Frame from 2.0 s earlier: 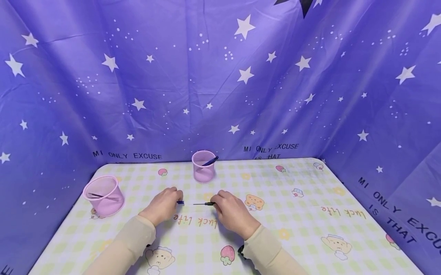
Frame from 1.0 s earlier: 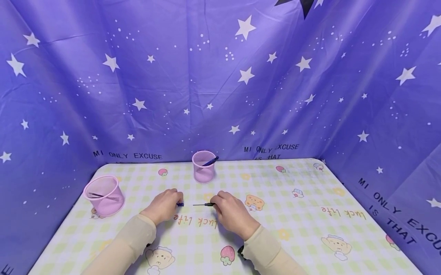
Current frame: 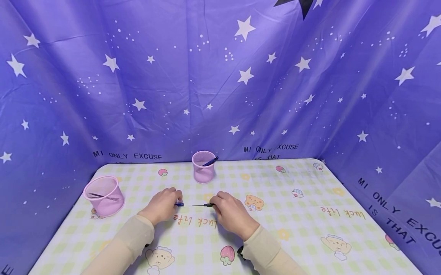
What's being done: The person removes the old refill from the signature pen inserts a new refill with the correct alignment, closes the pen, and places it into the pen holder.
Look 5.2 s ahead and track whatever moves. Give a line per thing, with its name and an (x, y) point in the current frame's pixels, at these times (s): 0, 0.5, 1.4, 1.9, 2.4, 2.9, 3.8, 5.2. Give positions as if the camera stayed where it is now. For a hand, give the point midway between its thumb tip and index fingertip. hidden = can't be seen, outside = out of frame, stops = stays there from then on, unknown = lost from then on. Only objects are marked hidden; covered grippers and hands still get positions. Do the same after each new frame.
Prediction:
blue pen barrel: (176, 205) (167, 206) stops
left hand: (183, 205) (184, 205) (193, 207) (197, 206) (199, 207) (200, 209) (200, 209) (202, 212)

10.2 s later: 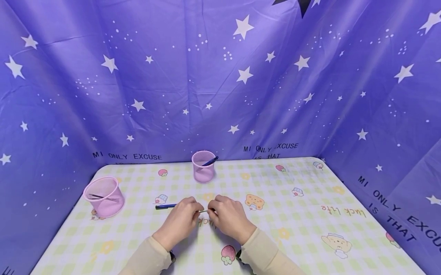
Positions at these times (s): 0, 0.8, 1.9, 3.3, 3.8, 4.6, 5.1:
thin pen refill: (204, 212) (204, 212) (204, 210) (203, 208) (200, 207) (192, 203) (189, 201)
left hand: (205, 213) (205, 214) (202, 212) (198, 211) (196, 210) (189, 206) (187, 204)
right hand: (214, 211) (214, 212) (216, 210) (217, 208) (218, 206) stops

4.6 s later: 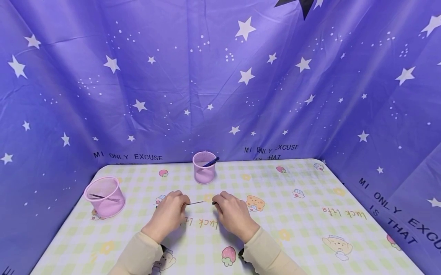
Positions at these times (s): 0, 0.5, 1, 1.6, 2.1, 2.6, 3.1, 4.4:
left hand: (190, 207) (187, 205) (187, 201) (186, 197) (187, 199) (187, 199) (187, 199) (180, 199)

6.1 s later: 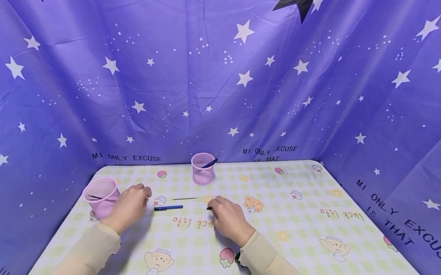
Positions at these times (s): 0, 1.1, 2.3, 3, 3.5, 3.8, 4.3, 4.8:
left hand: (151, 199) (129, 198) (118, 200) (119, 202) (117, 204) stops

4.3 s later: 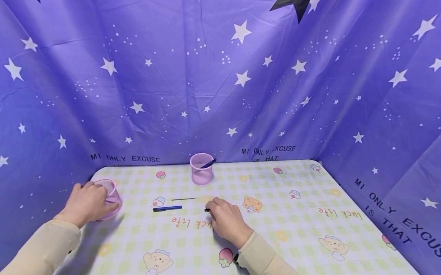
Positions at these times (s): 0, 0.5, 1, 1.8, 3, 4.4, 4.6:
left hand: (115, 206) (113, 205) (108, 206) (100, 201) (116, 191) (104, 200) (101, 199)

